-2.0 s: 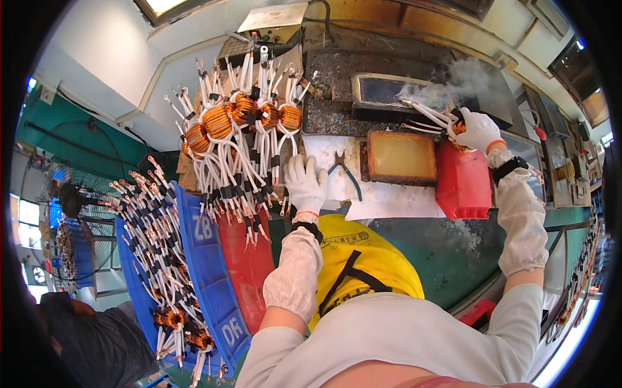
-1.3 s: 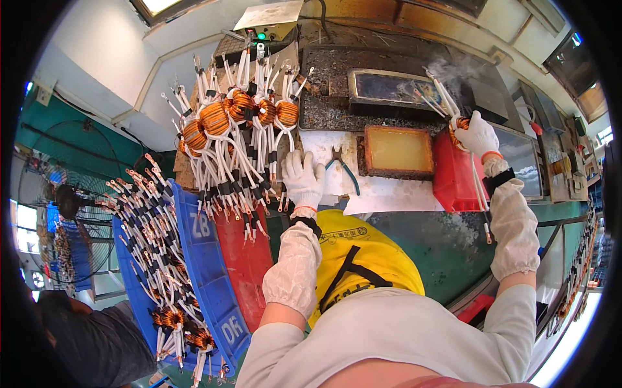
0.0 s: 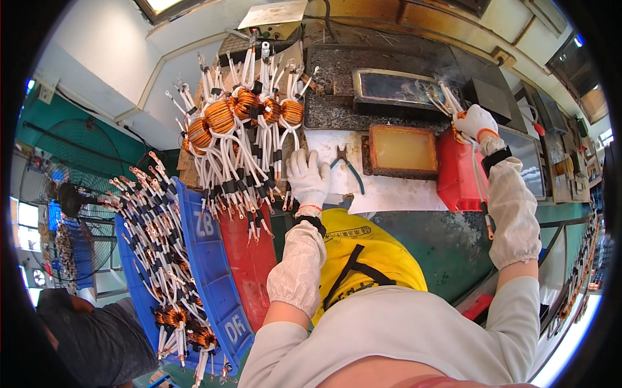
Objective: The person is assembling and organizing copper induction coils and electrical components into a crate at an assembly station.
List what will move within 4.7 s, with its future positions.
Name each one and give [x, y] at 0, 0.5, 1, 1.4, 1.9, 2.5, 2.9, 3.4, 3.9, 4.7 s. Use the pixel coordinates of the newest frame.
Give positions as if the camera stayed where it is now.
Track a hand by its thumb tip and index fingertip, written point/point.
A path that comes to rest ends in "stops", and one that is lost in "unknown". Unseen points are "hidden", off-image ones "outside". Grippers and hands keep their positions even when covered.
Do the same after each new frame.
copper coil with white leads: [463, 121] [461, 121] [470, 123] [462, 120] [462, 119] [464, 123] [464, 124] [450, 106] [325, 127] [298, 134]
left hand: [323, 165]/[314, 153] [325, 165]/[314, 153] [330, 161]/[317, 149] [326, 166]/[314, 156] [324, 163]/[314, 150] [325, 164]/[315, 152] [347, 184]/[330, 165] [376, 176]/[361, 159] [340, 153]/[332, 151] [291, 156]/[288, 157]
right hand: [457, 116]/[470, 121] [455, 114]/[470, 120] [462, 112]/[475, 117] [456, 113]/[465, 117] [456, 115]/[470, 119] [457, 116]/[471, 121] [458, 115]/[473, 121] [454, 103]/[454, 114] [331, 123]/[323, 122] [310, 142]/[316, 124]

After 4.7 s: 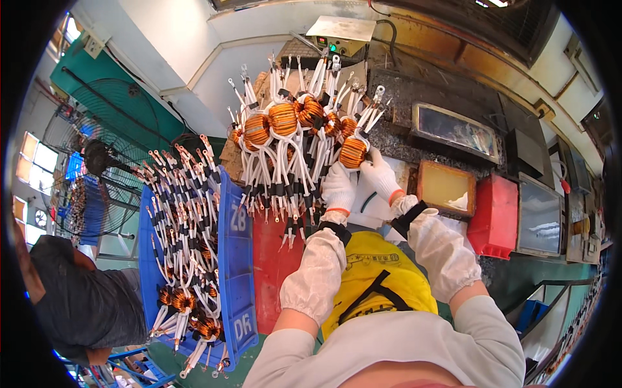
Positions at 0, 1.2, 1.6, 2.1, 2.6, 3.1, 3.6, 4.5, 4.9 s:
copper coil with white leads: [353, 152] [351, 153] [354, 160] [353, 159] [343, 154] [355, 163] [355, 166] [351, 143] [354, 144]
left hand: [340, 171]/[338, 172] [360, 155]/[344, 136] [363, 162]/[348, 143] [361, 161]/[346, 143] [355, 157]/[332, 137] [366, 170]/[345, 152] [366, 171]/[346, 151] [361, 151]/[345, 127] [365, 151]/[340, 133]
right hand: [363, 162]/[371, 146] [390, 203]/[387, 190] [404, 215]/[400, 202] [450, 221]/[448, 209] [439, 227]/[438, 219] [426, 234]/[423, 225] [417, 236]/[415, 225] [419, 241]/[416, 233] [414, 239]/[410, 230]

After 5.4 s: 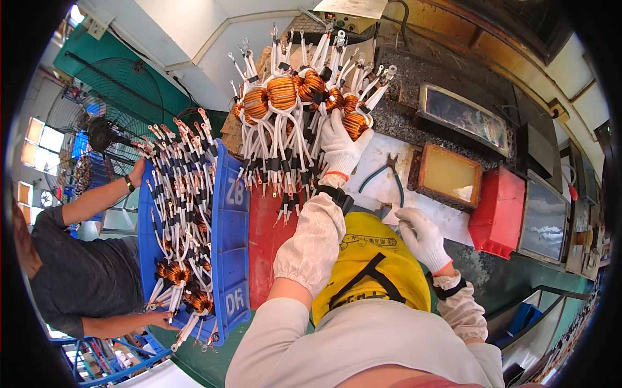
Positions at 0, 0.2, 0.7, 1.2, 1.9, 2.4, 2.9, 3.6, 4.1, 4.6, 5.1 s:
copper coil with white leads: [178, 275] [178, 275] [178, 275] [178, 275] [178, 275] [179, 272] [184, 268] [167, 261] [232, 262] [347, 264] [348, 270]
left hand: [368, 132]/[337, 109] [370, 133]/[338, 109] [354, 123]/[328, 95] [300, 105]/[266, 84] [231, 210]/[223, 200] [170, 264]/[166, 261] [178, 254]/[167, 255] [160, 250]/[155, 253] [255, 252]/[240, 246] [359, 277]/[355, 267] [366, 254]/[362, 246]
right hand: [405, 224]/[402, 214] [407, 225]/[403, 215] [405, 226]/[402, 217] [406, 227]/[402, 217] [396, 236]/[391, 227] [385, 237]/[379, 229] [376, 243]/[370, 234] [380, 240]/[374, 234] [351, 261]/[346, 218] [408, 236]/[391, 226] [407, 232]/[392, 230]

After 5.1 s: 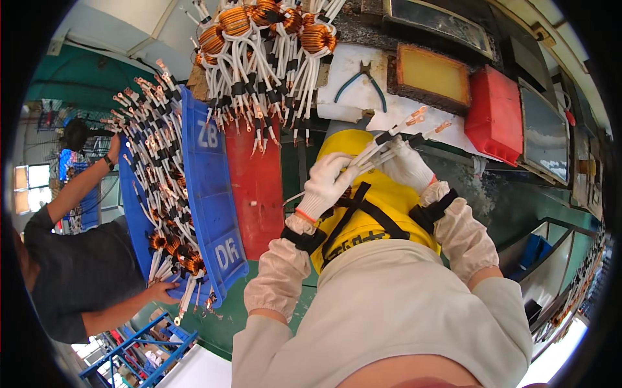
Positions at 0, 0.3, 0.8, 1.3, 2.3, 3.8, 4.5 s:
copper coil with white leads: [338, 192] [336, 194] [341, 190] [341, 189] [336, 189] [345, 182] [358, 166]
left hand: [354, 169]/[349, 163] [350, 167]/[352, 171] [362, 169]/[356, 177] [363, 170]/[357, 175] [351, 162]/[350, 175] [343, 200]/[334, 184] [350, 164]/[340, 162]
right hand: [396, 139]/[379, 140] [398, 174]/[390, 176] [419, 139]/[407, 143] [427, 138]/[413, 148] [445, 165]/[437, 168] [364, 176]/[357, 166] [372, 182]/[362, 145]

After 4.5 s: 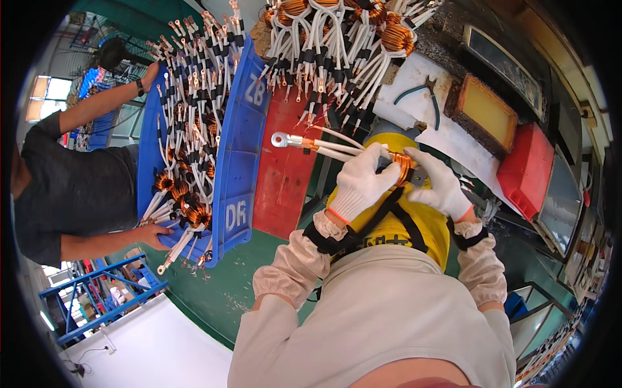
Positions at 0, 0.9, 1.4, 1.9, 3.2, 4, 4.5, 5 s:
copper coil with white leads: [399, 170] [456, 172] [455, 155] [454, 143] [462, 173] [484, 183] [501, 186] [510, 192]
left hand: [395, 166]/[384, 160] [363, 110]/[368, 92] [356, 100]/[354, 80] [407, 141]/[407, 135] [433, 156]/[444, 147] [420, 109]/[416, 119] [401, 97]/[415, 105] [419, 94]/[440, 119]
right hand: [409, 189]/[408, 152] [444, 186]/[448, 169] [439, 166]/[450, 139] [437, 153]/[455, 129] [454, 191]/[453, 177] [468, 191]/[491, 169] [490, 197]/[510, 171] [506, 196]/[514, 177]

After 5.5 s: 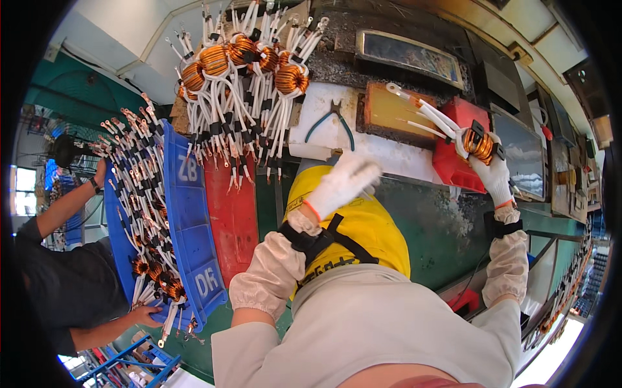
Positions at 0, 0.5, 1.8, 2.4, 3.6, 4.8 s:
left hand: [376, 169]/[376, 169] [463, 136]/[467, 119] [452, 132]/[451, 125] [453, 132]/[452, 125] [458, 133]/[459, 118] [458, 129]/[465, 112]

